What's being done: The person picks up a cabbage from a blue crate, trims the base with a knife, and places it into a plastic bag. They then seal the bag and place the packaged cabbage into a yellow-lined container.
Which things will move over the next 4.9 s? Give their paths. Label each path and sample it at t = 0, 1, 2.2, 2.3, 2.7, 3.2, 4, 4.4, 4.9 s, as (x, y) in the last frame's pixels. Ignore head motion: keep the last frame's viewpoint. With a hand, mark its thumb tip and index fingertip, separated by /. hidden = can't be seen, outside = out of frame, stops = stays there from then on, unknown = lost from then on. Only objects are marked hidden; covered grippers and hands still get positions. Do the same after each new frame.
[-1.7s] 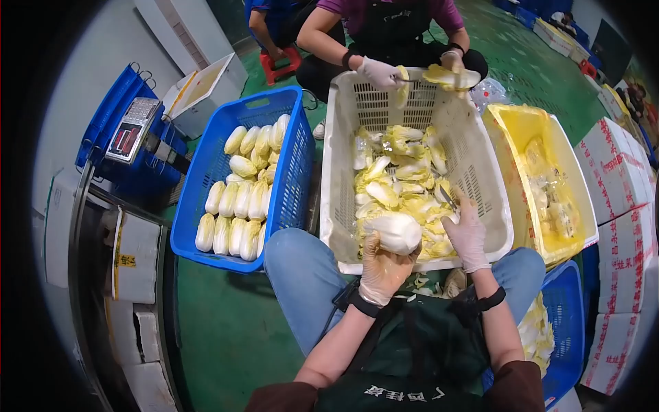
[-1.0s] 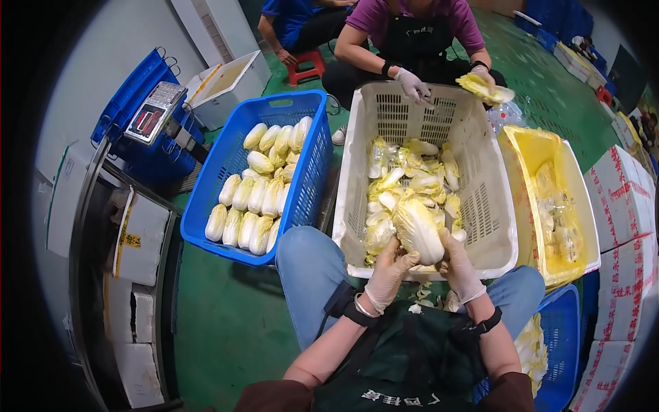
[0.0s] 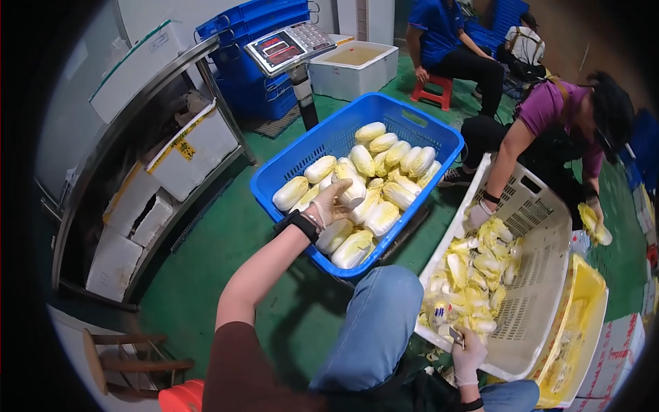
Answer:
trimmed napa cabbage: (348, 185) (372, 158) (387, 170) stops
small knife: (456, 336) (455, 338) (452, 338) (452, 338) (461, 319) hidden hidden hidden (553, 315)
leafy napa cabbage: (440, 312) (440, 312) (440, 312) (440, 312) (440, 312) (431, 302) (513, 316) (504, 333) (502, 333)
clear printed plastic bag: (440, 313) (440, 313) (440, 313) (440, 313) (440, 313) (430, 303) (519, 329) (513, 346) (510, 350)
left hand: (349, 179)/(350, 187) (378, 154)/(368, 157) (380, 179)/(377, 165) (379, 180)/(376, 165) (430, 176)/(423, 164) (456, 294)/(469, 280) (508, 336)/(511, 304) (503, 323)/(506, 318) (498, 356)/(503, 327)
right hand: (461, 339)/(459, 329) (459, 334)/(461, 325) (461, 334)/(462, 325) (461, 335)/(461, 327) (460, 325)/(463, 317) (440, 302)/(441, 297) (558, 321)/(539, 319) (537, 327)/(537, 317) (536, 318)/(532, 317)

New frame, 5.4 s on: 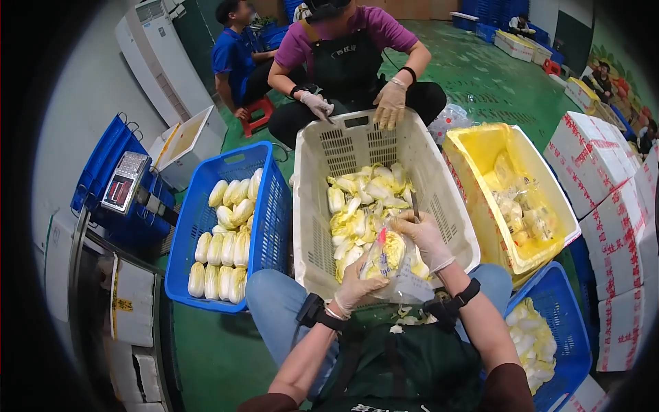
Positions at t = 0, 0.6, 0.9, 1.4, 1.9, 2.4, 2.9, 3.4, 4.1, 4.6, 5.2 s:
small knife: (415, 205) (380, 241) (380, 241) (412, 211) (394, 230) (418, 203) (408, 233) (400, 240) (388, 250) (469, 200) (479, 192)
leafy napa cabbage: (386, 256) (352, 238) (353, 239) (369, 247) (399, 280) (366, 244) (381, 248) (401, 221) (363, 262) (348, 261) (361, 256)
clear printed plastic bag: (396, 267) (346, 234) (347, 236) (380, 258) (390, 291) (362, 250) (358, 256) (371, 226) (376, 277) (444, 231) (441, 186)
left hand: (388, 283)/(381, 249) (366, 262)/(342, 234) (369, 265)/(341, 234) (372, 276)/(361, 247) (376, 302)/(391, 264) (366, 274)/(359, 248) (353, 258)/(364, 249) (347, 268)/(323, 256) (347, 268)/(367, 250) (322, 261)/(342, 246) (359, 265)/(366, 248)
right hand: (393, 226)/(394, 225) (390, 242)/(398, 235) (389, 242)/(396, 236) (411, 217)/(401, 223) (390, 239)/(394, 237) (410, 219)/(400, 210) (382, 258)/(383, 229) (395, 231)/(405, 207) (386, 260)/(385, 246) (458, 196)/(462, 196) (461, 206)/(459, 194)

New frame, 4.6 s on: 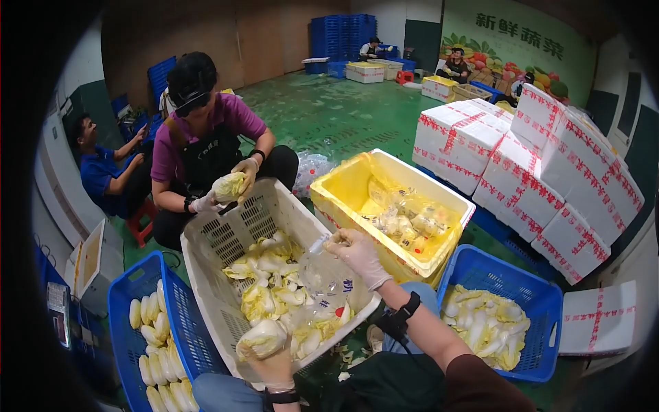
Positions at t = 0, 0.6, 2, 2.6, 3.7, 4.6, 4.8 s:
small knife: (338, 243) (343, 233) (278, 322) (283, 325) (294, 319) (285, 317) (289, 289)
leafy napa cabbage: (263, 340) (268, 332) (284, 332) (274, 334) (279, 336) (280, 338) (291, 338)
clear printed plastic bag: (327, 280) (315, 239) (310, 234) stops
left hand: (240, 349)/(252, 328) (269, 340)/(271, 323) (297, 342)/(278, 330) (277, 340)/(267, 327) (278, 345)/(268, 326) (274, 344)/(276, 327) (276, 342)/(283, 327)
right hand: (326, 245)/(331, 243) (333, 252)/(327, 242) (289, 325)/(283, 314) (283, 333)/(278, 313) (286, 329)/(280, 315) (280, 325)/(269, 305) (295, 294)/(293, 286)

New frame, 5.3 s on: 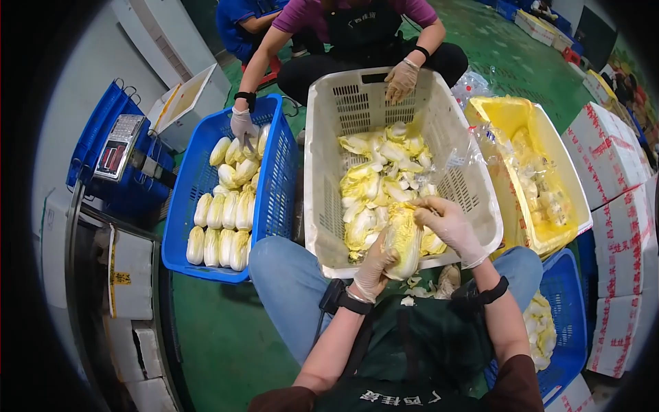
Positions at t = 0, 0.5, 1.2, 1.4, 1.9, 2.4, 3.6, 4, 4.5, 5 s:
small knife: (428, 209) (420, 205) (415, 195) (391, 226) (380, 233) (432, 182) (419, 195) (413, 231) (463, 177) (418, 223)
leafy napa cabbage: (402, 243) (399, 231) (365, 231) (367, 226) (375, 223) (367, 229) (366, 230) (377, 234) (378, 232) (390, 241)
left hand: (395, 251)/(398, 222) (417, 246)/(388, 217) (342, 234)/(363, 217) (344, 229)/(364, 214) (353, 231)/(376, 215) (338, 236)/(365, 217) (342, 237)/(367, 221) (395, 244)/(380, 226) (387, 242)/(373, 221) (392, 251)/(380, 227)
right hand: (418, 210)/(415, 203) (421, 208)/(426, 207) (425, 205)/(433, 182) (403, 232)/(401, 204) (393, 241)/(401, 202) (437, 197)/(442, 177) (416, 211)/(421, 188) (398, 243)/(397, 219) (449, 192)/(459, 173) (410, 233)/(412, 227)

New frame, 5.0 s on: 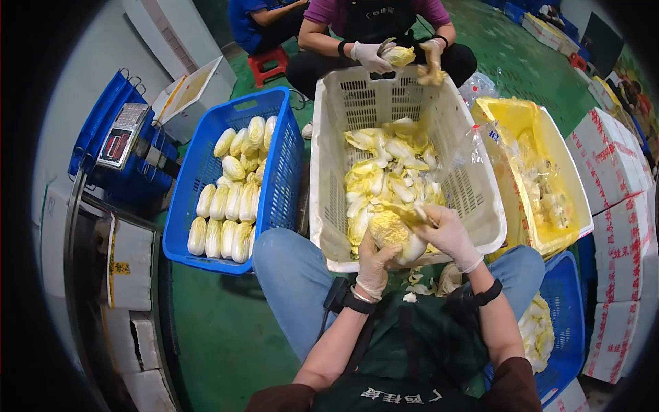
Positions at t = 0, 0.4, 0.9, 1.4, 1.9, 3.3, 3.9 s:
small knife: (424, 218) (479, 171) (437, 199) (399, 223) (367, 245) stops
leafy napa cabbage: (396, 235) (383, 225) (397, 210) (220, 218) (208, 185) (227, 161) (227, 161)
left hand: (398, 245)/(387, 221) (374, 232)/(376, 217) (392, 232)/(393, 207) (193, 230)/(214, 210) (207, 177)/(210, 181) (249, 162)/(245, 167) (253, 166)/(246, 164)
right hand: (416, 228)/(418, 221) (475, 182)/(492, 163) (411, 233)/(413, 200) (403, 230)/(402, 216) (378, 252)/(367, 235) (375, 246)/(367, 234) (375, 246)/(369, 235)

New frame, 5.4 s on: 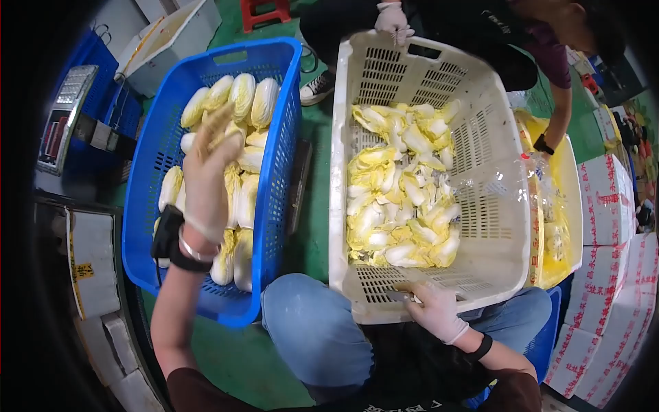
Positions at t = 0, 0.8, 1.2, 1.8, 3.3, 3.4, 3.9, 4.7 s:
small knife: (402, 297) (534, 280) (562, 272) hidden (530, 227) (528, 227) (564, 235) (544, 316)
plastic-wrapped napa cabbage: hidden (531, 206) (531, 206) (531, 206) (531, 206) (531, 206) (554, 220) (504, 273)
left hand: (236, 138)/(231, 109) (439, 201)/(440, 176) (441, 211)/(441, 201) (444, 286)/(441, 278) (443, 281)/(438, 278) (440, 282)/(436, 279) (441, 284)/(437, 281) (514, 324)/(533, 269)
right hand: (409, 299)/(402, 288) (572, 304)/(565, 293) (562, 276)/(562, 273) (539, 261)/(543, 259) (532, 239)/(537, 227) (530, 238)/(537, 228) (562, 241)/(570, 227) (539, 318)/(567, 275)

